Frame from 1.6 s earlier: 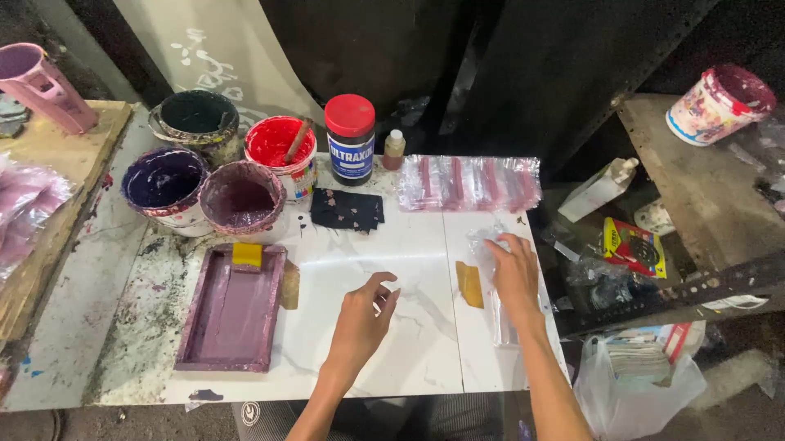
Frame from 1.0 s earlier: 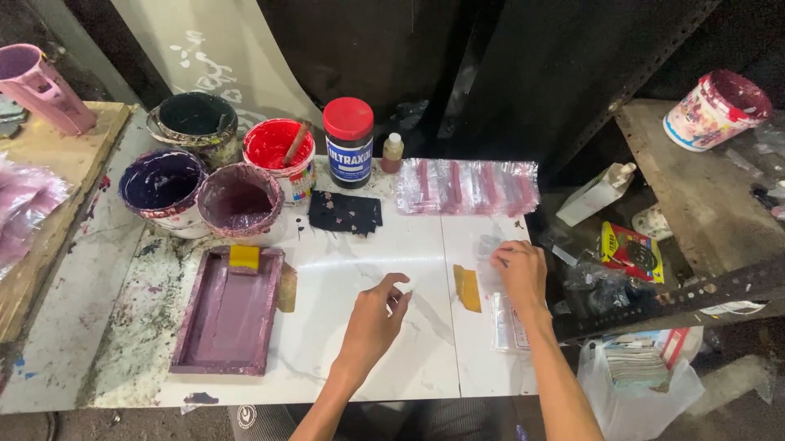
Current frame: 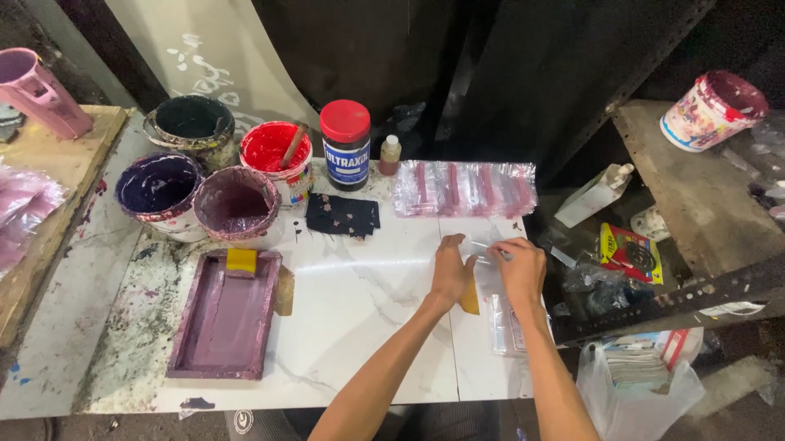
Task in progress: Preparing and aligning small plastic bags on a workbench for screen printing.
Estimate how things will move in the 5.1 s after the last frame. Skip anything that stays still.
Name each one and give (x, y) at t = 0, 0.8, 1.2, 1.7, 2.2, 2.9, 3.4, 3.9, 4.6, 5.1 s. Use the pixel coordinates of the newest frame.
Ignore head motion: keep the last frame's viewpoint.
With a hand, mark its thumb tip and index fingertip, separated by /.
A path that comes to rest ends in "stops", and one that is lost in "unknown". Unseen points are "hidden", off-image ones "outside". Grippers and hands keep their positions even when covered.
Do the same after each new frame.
long clear plastic bag: (498, 282) (502, 280) (503, 267) (499, 268) (503, 271) (503, 252) (493, 216) (495, 199) (487, 232) (466, 235)
left hand: (470, 255)/(462, 237) (498, 246)/(491, 245) (478, 253)/(474, 251) (493, 259)/(502, 237) (492, 285)/(503, 252) (496, 227)/(494, 200) (461, 192)/(448, 176) (464, 178)/(447, 154) (447, 212)/(428, 186) (425, 218)/(407, 196)
right hand: (491, 251)/(491, 250) (507, 248)/(507, 249) (531, 240)/(536, 240) (517, 242)/(526, 243) (503, 250)/(518, 232) (497, 291)/(512, 235) (507, 285)/(510, 276) (504, 274)/(512, 273) (512, 260)/(526, 241) (506, 255)/(507, 251)

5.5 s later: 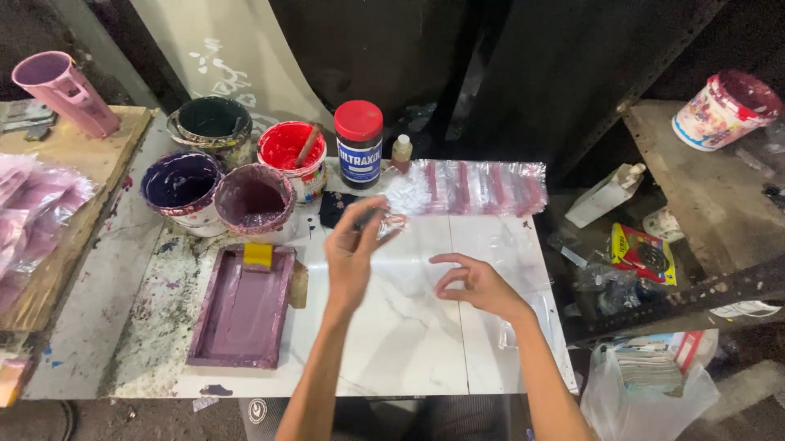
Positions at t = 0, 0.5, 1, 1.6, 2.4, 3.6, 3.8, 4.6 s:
long clear plastic bag: (423, 227) (390, 275) (379, 278) (379, 282) (381, 288) stops
left hand: (381, 216)/(383, 198) (327, 279)/(319, 264) (314, 296)/(318, 289) (311, 301)/(314, 297) (314, 304)/(319, 305) (305, 305)/(313, 303) (311, 299)/(314, 305) (314, 293)/(312, 283)
right hand: (440, 301)/(433, 261) (437, 273)/(453, 251) (444, 285)/(443, 275) (451, 287)/(447, 279) stops

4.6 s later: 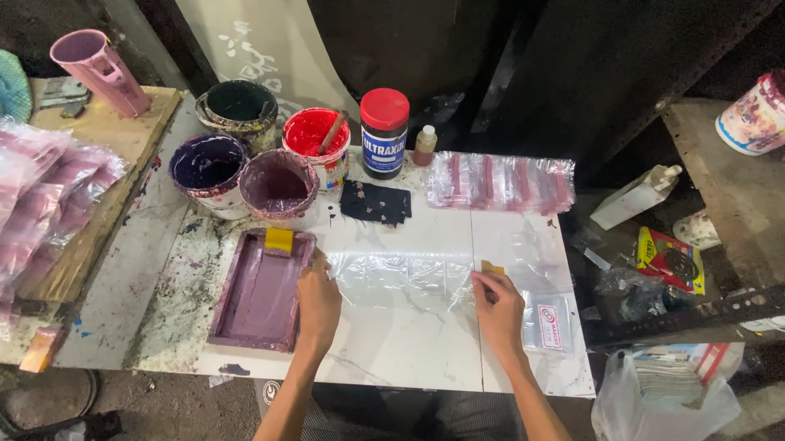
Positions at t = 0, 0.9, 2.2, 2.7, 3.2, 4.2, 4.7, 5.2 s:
left hand: (333, 280)/(331, 271) (328, 284)/(325, 268) (327, 292)/(321, 273) (327, 296)/(322, 273) (324, 302)/(320, 275) (350, 284)/(354, 268) (376, 289)/(376, 262) (345, 291)/(345, 257)
right hand: (474, 283)/(471, 274) (474, 285)/(473, 275) (471, 287)/(473, 275) (475, 284)/(472, 273) (476, 286)/(473, 273) (456, 283)/(456, 267) (425, 297)/(426, 269) (459, 292)/(468, 264)

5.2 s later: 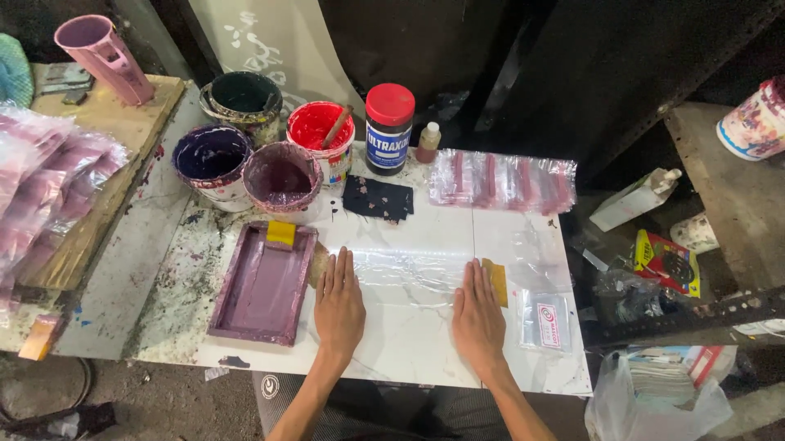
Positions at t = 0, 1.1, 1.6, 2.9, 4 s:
left hand: (347, 286)/(348, 253) (362, 287)/(382, 253) (341, 276)/(352, 252) (326, 267)/(343, 244) (342, 287)/(348, 250)
right hand: (461, 290)/(470, 262) (394, 311)/(391, 301) (376, 303)/(367, 270) (341, 334)/(328, 304) (365, 332)/(356, 290)

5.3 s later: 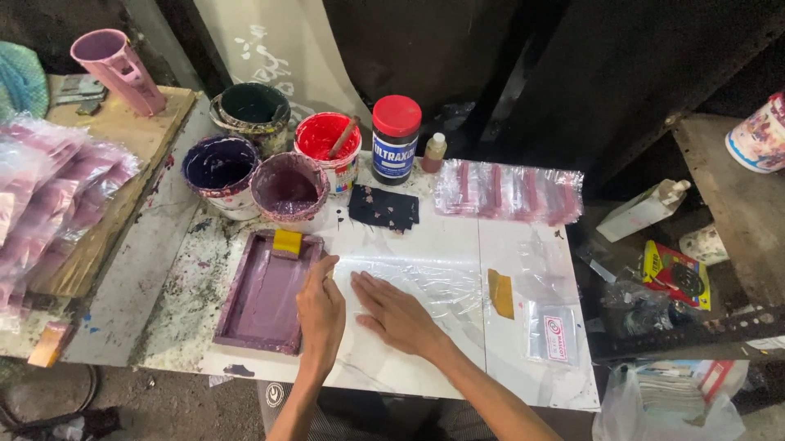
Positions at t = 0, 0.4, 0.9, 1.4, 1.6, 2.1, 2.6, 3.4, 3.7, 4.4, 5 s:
left hand: (324, 280)/(335, 259) (328, 285)/(346, 263) (350, 293)/(360, 265) (401, 304)/(387, 269) (436, 339)/(436, 306) (432, 311)/(413, 272) (431, 313)/(429, 286) (413, 326)/(422, 330) (337, 260)/(363, 279) (350, 258)/(375, 279) (342, 258)/(368, 278)
right hand: (356, 318)/(351, 280) (365, 320)/(356, 283) (374, 353)/(356, 332) (443, 278)/(431, 267) (445, 275)/(433, 265) (449, 275)/(436, 263) (451, 273)/(438, 261) (400, 298)/(389, 269) (371, 355)/(350, 331) (384, 315)/(373, 289) (361, 352)/(343, 326)

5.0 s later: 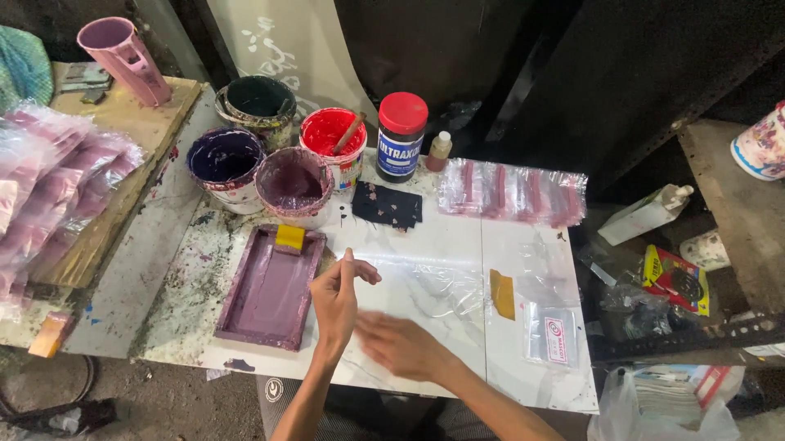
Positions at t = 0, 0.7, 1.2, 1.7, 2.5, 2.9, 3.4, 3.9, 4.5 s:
left hand: (350, 254)/(375, 275) (346, 246)/(373, 271) (334, 245)/(361, 265) (348, 250)/(372, 271) (468, 357)/(461, 310) (484, 366)/(486, 342) (459, 313)/(459, 283) (400, 290)/(401, 273) (394, 294)/(400, 275)
right hand: (364, 350)/(346, 323) (354, 324)/(343, 303) (356, 343)/(330, 324) (374, 330)/(356, 309) (493, 261)/(477, 246) (497, 263)/(481, 245) (494, 266)/(479, 248) (453, 278)/(447, 252) (430, 280)/(424, 252)

